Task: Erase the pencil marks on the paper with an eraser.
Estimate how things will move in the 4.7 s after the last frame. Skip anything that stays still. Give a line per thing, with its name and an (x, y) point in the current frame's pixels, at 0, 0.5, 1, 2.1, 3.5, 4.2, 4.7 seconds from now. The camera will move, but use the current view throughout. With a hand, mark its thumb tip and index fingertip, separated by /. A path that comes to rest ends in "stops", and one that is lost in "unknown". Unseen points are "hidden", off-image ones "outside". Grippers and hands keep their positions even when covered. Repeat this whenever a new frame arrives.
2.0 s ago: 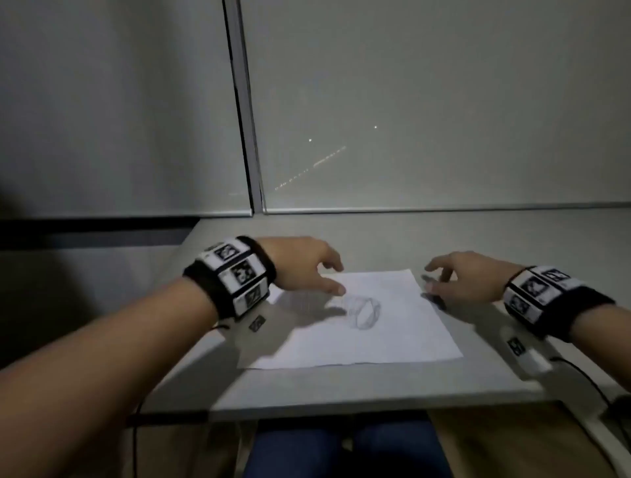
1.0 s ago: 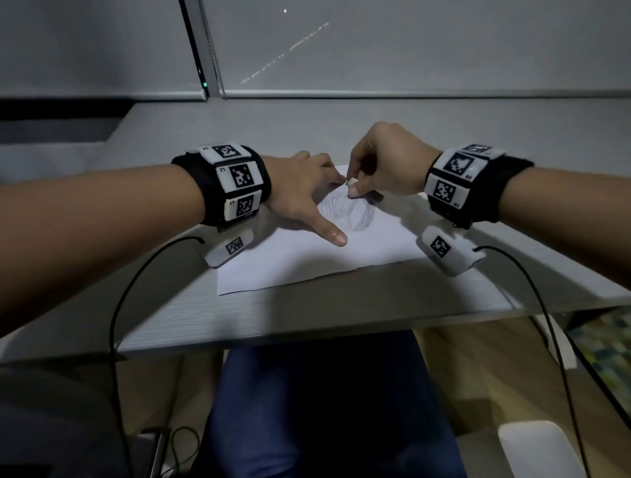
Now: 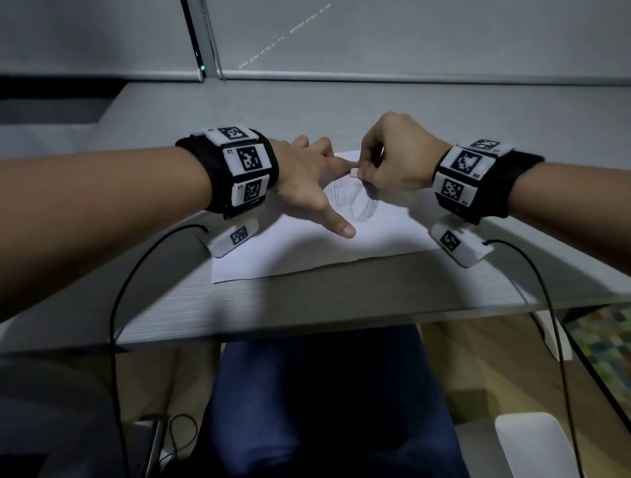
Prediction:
white paper sheet with pencil sketch: (327, 214) (327, 214) (327, 214) (327, 214) (306, 218) stops
small white eraser: (355, 172) (356, 176) (358, 191) (346, 185) (349, 167) (345, 170) (357, 164)
left hand: (357, 233)/(358, 173) (357, 235)/(359, 173) (361, 237)/(365, 178) (357, 237)/(357, 178) (342, 232)/(350, 167) (345, 234)/(342, 174) (346, 230)/(349, 160)
right hand: (368, 167)/(368, 179) (366, 172)/(367, 182) (364, 186)/(369, 194) (362, 179)/(360, 188) (357, 167)/(362, 170) (355, 168)/(357, 173) (363, 160)/(367, 165)

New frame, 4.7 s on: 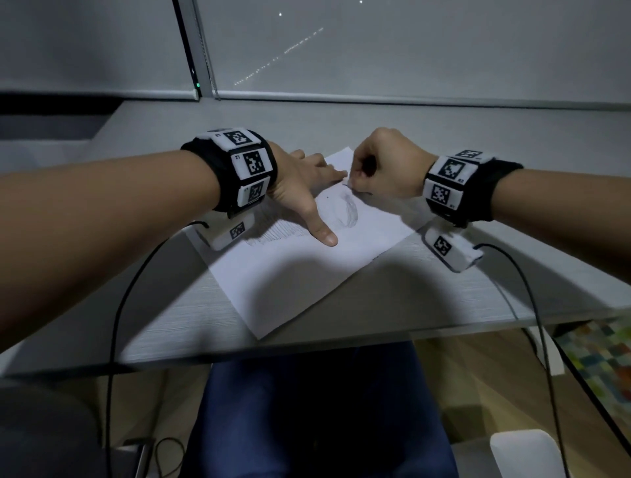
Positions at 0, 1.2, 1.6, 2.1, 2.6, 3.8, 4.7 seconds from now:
small white eraser: (348, 182) (336, 177) (336, 180) (342, 180) (347, 179) (345, 188) (344, 211)
left hand: (338, 247)/(341, 178) (337, 242)/(339, 172) (338, 242)/(340, 172) (338, 243)/(344, 169) (351, 237)/(344, 168) (337, 242)/(347, 178) (338, 243)/(348, 179)
right hand: (354, 178)/(358, 183) (346, 173)/(349, 180) (345, 176)/(348, 181) (349, 175)/(353, 181) (351, 177)/(356, 180) (355, 185)/(357, 191) (352, 208)/(359, 210)

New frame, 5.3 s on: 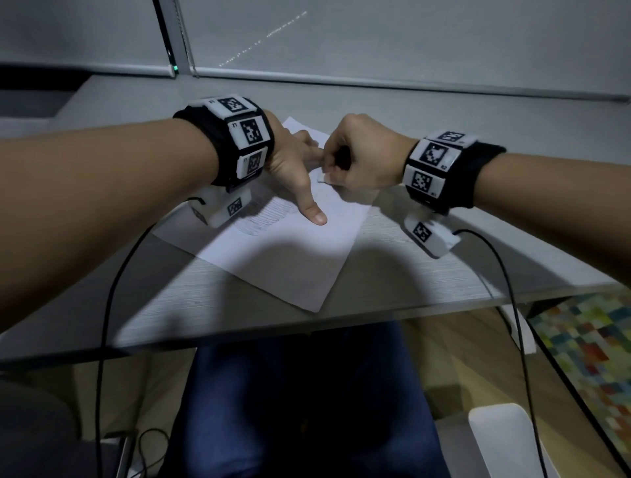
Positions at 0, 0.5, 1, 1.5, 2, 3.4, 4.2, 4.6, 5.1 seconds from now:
white paper sheet with pencil sketch: (275, 208) (275, 208) (276, 208) (285, 208) (299, 198) stops
small white eraser: (322, 178) (316, 179) (328, 170) (334, 153) (320, 164) (304, 179) (318, 164) (323, 163) (315, 171)
left hand: (322, 219)/(329, 159) (323, 220)/(327, 167) (323, 226)/(331, 161) (316, 229)/(343, 146) (315, 219)/(305, 160) (322, 217)/(312, 167) (322, 216)/(320, 157) (322, 215)/(327, 154) (321, 214)/(324, 154)
right hand: (331, 174)/(336, 178) (327, 178)/(335, 181) (333, 168)/(341, 172) (341, 151)/(347, 155) (324, 160)/(331, 161) (316, 173)/(318, 179) (323, 162)/(330, 166) (328, 160)/(334, 165) (325, 169)/(330, 175)

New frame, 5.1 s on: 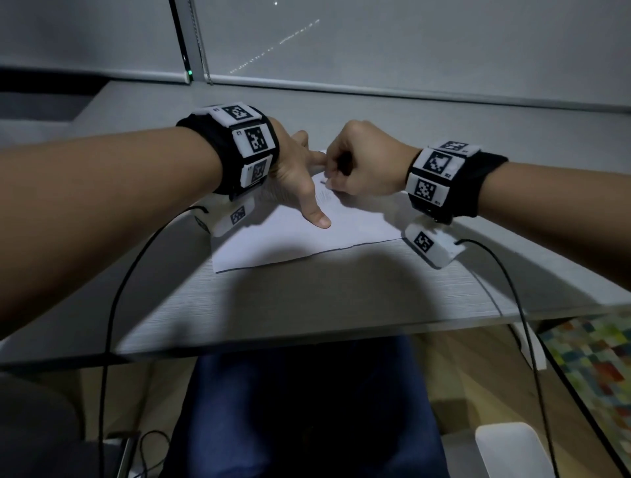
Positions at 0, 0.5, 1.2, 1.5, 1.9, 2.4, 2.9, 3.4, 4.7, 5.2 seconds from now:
white paper sheet with pencil sketch: (307, 209) (307, 209) (314, 199) stops
small white eraser: (324, 180) (324, 183) (350, 168) (332, 174) (316, 178) (309, 188) (311, 190) (312, 195) (322, 186) (323, 194)
left hand: (330, 224)/(334, 163) (332, 222)/(333, 157) (326, 219)/(322, 150) (327, 212)/(307, 162) (326, 215)/(320, 166) (322, 213)/(318, 167) (322, 215)/(320, 170) (322, 215)/(320, 168) (345, 219)/(338, 170) (335, 215)/(332, 170)
right hand: (335, 179)/(339, 184) (337, 179)/(341, 185) (354, 167)/(364, 173) (334, 172)/(345, 174) (323, 176)/(329, 179) (317, 184)/(322, 186) (320, 185)/(326, 190) (321, 191)/(326, 196) (333, 181)/(339, 186) (333, 188)/(337, 191)

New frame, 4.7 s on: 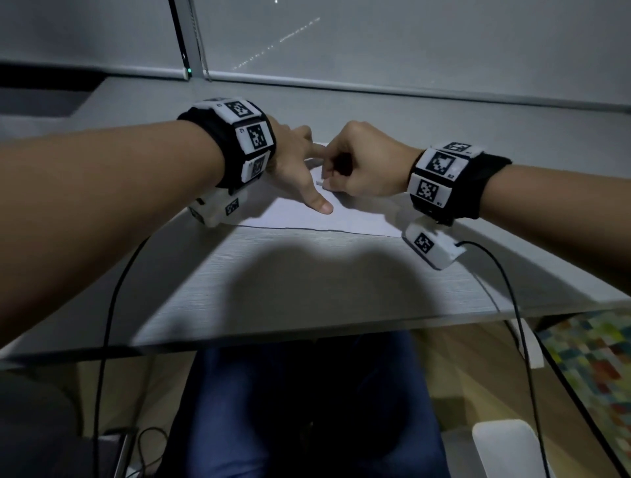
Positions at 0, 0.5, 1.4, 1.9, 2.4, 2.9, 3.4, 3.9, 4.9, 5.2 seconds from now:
white paper sheet with pencil sketch: (311, 190) (311, 190) (310, 189) (338, 203) (346, 217) stops
small white eraser: (320, 182) (321, 190) (328, 180) (360, 174) (321, 168) (317, 174) (316, 171) (326, 164) (336, 163) (336, 183)
left hand: (343, 215)/(336, 166) (333, 211)/(331, 166) (335, 210)/(334, 155) (311, 202)/(303, 155) (326, 212)/(316, 151) (329, 211)/(318, 155) (333, 213)/(320, 159) (328, 211)/(320, 147) (329, 210)/(326, 143) (332, 209)/(325, 142)
right hand: (331, 178)/(337, 182) (331, 184)/(335, 187) (333, 176)/(343, 180) (364, 175)/(370, 176) (328, 167)/(331, 166) (326, 169)/(330, 174) (327, 166)/(331, 172) (337, 159)/(336, 168) (346, 160)/(349, 165) (340, 181)/(347, 183)

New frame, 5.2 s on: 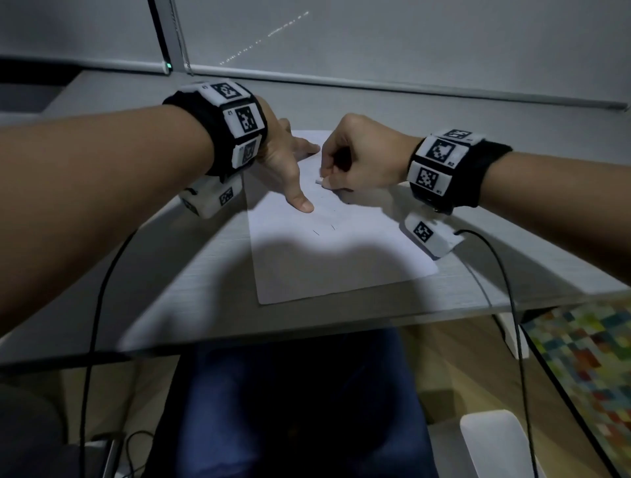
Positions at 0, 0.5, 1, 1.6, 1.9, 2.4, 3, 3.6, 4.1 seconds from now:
white paper sheet with pencil sketch: (326, 214) (318, 210) (309, 206) stops
small white eraser: (320, 180) (336, 160) (324, 172) (319, 175) (317, 167) (326, 148) (325, 174) (333, 162) (338, 160)
left hand: (317, 207)/(309, 139) (323, 204)/(313, 161) (340, 211)/(330, 157) (331, 210)/(327, 149) (328, 209)/(322, 152) (322, 198)/(318, 148) (338, 206)/(333, 149) (326, 198)/(336, 139) (325, 199)/(338, 139)
right hand: (325, 178)/(332, 180) (345, 159)/(348, 160) (330, 171)/(334, 172) (327, 173)/(332, 176) (323, 166)/(330, 168) (337, 149)/(337, 152) (333, 172)/(338, 174) (340, 162)/(345, 164) (345, 161)/(350, 163)

